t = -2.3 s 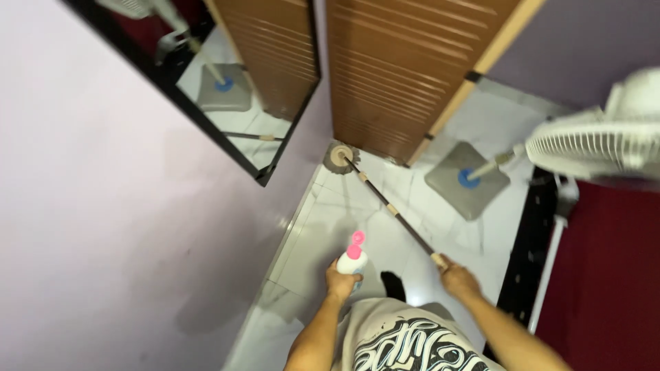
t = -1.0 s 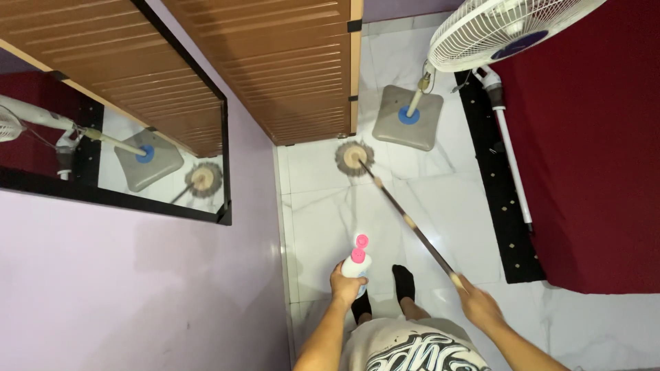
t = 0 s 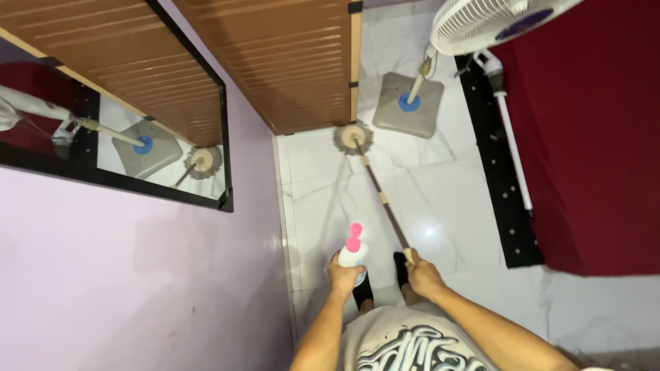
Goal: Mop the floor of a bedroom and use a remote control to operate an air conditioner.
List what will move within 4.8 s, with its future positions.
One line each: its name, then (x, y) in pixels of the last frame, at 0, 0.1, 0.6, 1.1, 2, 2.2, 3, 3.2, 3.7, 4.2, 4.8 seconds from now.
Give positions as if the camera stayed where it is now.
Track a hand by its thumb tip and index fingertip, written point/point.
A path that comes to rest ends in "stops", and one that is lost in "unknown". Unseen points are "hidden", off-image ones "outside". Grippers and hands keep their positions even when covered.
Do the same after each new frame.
spin mop with round grey head: (379, 191) (370, 195) (393, 233) (477, 226) (435, 273) (496, 283) (380, 345) (394, 357) (541, 355) outside outside
white bottle with pink flip cap: (352, 257) (346, 263) (373, 269) (386, 284) (395, 330) (403, 341) outside outside outside outside outside
left hand: (365, 266)/(351, 249) (357, 272)/(343, 256) (383, 284)/(373, 263) (396, 298)/(384, 276) (409, 346)/(394, 323) (418, 358)/(403, 333) outside outside outside outside outside
right hand: (409, 260)/(414, 246) (401, 267)/(405, 251) (455, 311)/(456, 298) (494, 306)/(501, 296) (500, 364)/(503, 350) outside/(541, 370) outside outside outside outside outside

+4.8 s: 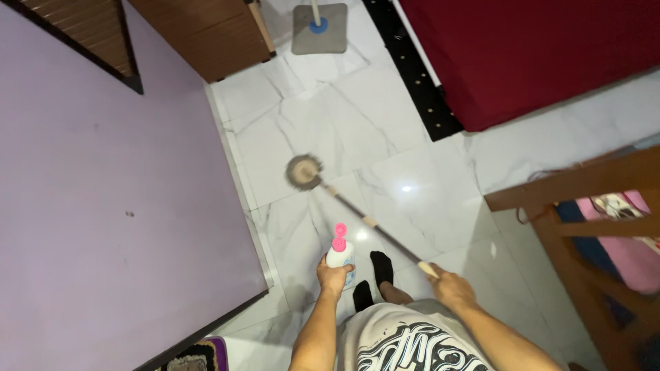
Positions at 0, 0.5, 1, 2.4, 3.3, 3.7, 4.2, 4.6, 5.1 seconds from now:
spin mop with round grey head: (362, 215) (434, 207) (325, 261) (342, 322) (353, 294) (439, 353) (409, 264) (414, 248) (420, 229)
white bottle with pink flip cap: (340, 256) (345, 277) (334, 313) (342, 363) (352, 364) (360, 362) (360, 339) (366, 322) (380, 297)
left hand: (353, 265)/(341, 252) (359, 288)/(346, 271) (347, 324)/(333, 307) outside/(340, 355) outside/(353, 359) outside/(359, 354) (371, 357)/(361, 334) (374, 338)/(366, 316) (387, 311)/(379, 292)
right hand: (429, 275)/(431, 262) (450, 282)/(459, 267) (378, 325)/(378, 303) outside (406, 368)/(407, 361) outside (453, 352)/(455, 333) unknown

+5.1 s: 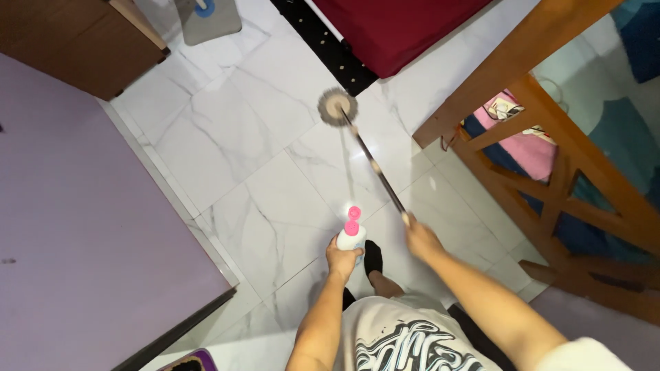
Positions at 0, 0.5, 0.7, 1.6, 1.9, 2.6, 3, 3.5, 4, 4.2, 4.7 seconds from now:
spin mop with round grey head: (372, 161) (345, 151) (344, 169) (330, 218) (339, 212) (339, 159) (341, 152) (374, 121) (335, 118) stops
white bottle with pink flip cap: (351, 238) (340, 246) (333, 264) (279, 273) (299, 257) (302, 202) (304, 183) (346, 78) (377, 39) (377, 36) (375, 25)
left hand: (362, 249)/(349, 234) (354, 255)/(341, 240) (350, 271)/(335, 256) (301, 260)/(263, 258) (319, 253)/(280, 240) (318, 208)/(284, 188) (323, 183)/(291, 163) (361, 83)/(327, 59) (397, 50)/(364, 23) (397, 50)/(366, 21) (398, 35)/(370, 4)
right hand: (409, 228)/(411, 215) (372, 221)/(356, 215) (367, 255)/(346, 238) (315, 292)/(299, 264) (317, 281)/(298, 263) (309, 237)/(300, 229) (311, 222)/(300, 211) (323, 172)/(314, 154) (378, 126)/(371, 107) (426, 1)/outside outside

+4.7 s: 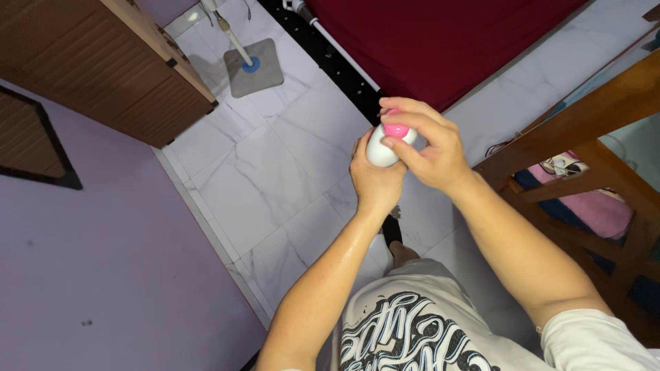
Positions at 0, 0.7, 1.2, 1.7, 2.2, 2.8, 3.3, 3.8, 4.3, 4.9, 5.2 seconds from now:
spin mop with round grey head: (396, 212) (396, 212) (373, 229) (396, 265) (385, 235) (444, 276) (397, 237) (411, 284) (342, 245) (282, 217) (213, 179)
white bottle with pink flip cap: (389, 144) (377, 172) (359, 279) (350, 291) (362, 293) (372, 281) (373, 290) (357, 308) (324, 305) (244, 265) (196, 232)
left hand: (409, 152)/(384, 127) (398, 181)/(371, 157) (376, 280)/(350, 259) (368, 295)/(342, 279) (379, 300)/(356, 282) (388, 288)/(365, 272) (388, 296)/(366, 280) (371, 313)/(350, 299) (341, 306)/(317, 295) (258, 266)/(237, 258) (209, 232)/(188, 227)
right hand: (387, 141)/(389, 112) (411, 188)/(405, 187) (369, 258)/(361, 258) (423, 292)/(418, 302) (416, 265)/(413, 267) (521, 363)/(514, 356) (454, 293)/(457, 303) (506, 348)/(498, 332) (413, 291)/(410, 280) (352, 248)/(349, 238) (267, 209)/(272, 209)

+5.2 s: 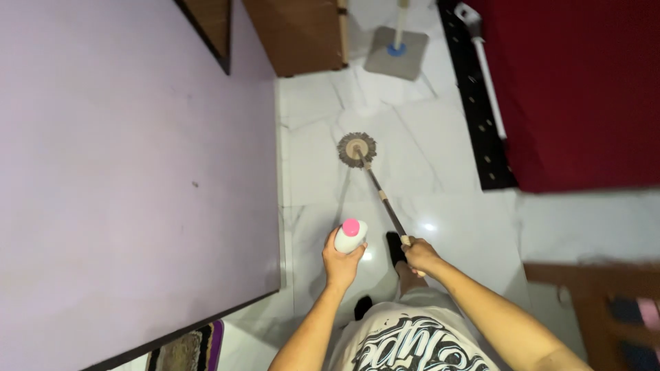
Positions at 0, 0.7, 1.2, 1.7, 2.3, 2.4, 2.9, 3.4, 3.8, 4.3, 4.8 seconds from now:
spin mop with round grey head: (381, 192) (341, 105) (302, 76) (283, 34) (272, 22) (273, 21) (272, 18) (298, 23) (289, 23) (335, 37) (333, 36)
white bottle with pink flip cap: (351, 235) (314, 147) (270, 99) (257, 72) (264, 46) (264, 45) (265, 45) (267, 43) (269, 43) (287, 41) (291, 42)
left hand: (364, 243)/(346, 226) (327, 150)/(309, 142) (281, 104)/(266, 94) (268, 73)/(252, 67) (275, 47)/(260, 42) (276, 46)/(261, 42) (276, 46)/(262, 41) (277, 45)/(265, 40) (279, 46)/(266, 40) (294, 45)/(284, 37) (300, 48)/(289, 39)
right hand: (403, 244)/(403, 245) (365, 143)/(367, 149) (324, 109)/(328, 112) (307, 62)/(311, 65) (298, 49)/(302, 52) (301, 49)/(304, 50) (296, 46)/(301, 50) (322, 55)/(327, 58) (310, 53)/(314, 56) (356, 75)/(362, 77) (353, 76)/(355, 80)

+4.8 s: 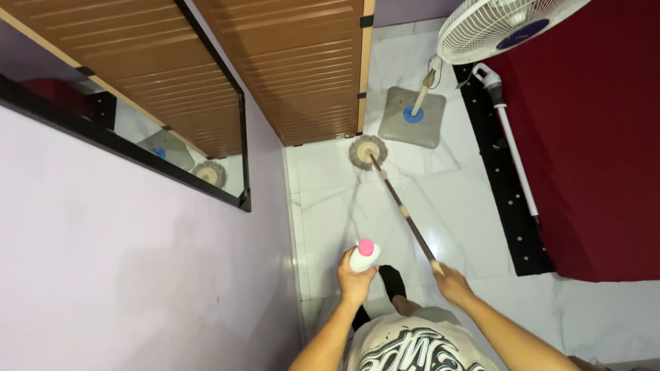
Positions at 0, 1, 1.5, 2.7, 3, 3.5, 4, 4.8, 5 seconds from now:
spin mop with round grey head: (401, 206) (380, 205) (341, 197) (344, 319) outside outside outside outside outside
white bottle with pink flip cap: (364, 256) (354, 265) (341, 273) (339, 341) (349, 366) outside outside outside outside
left hand: (377, 267)/(360, 249) (367, 275)/(350, 258) (355, 280)/(336, 266) (355, 342)/(330, 332) (364, 368)/(338, 363) outside outside outside outside
right hand: (434, 270)/(434, 266) (416, 267)/(416, 260) (367, 239)/(374, 229) outside/(370, 358) outside outside outside unknown

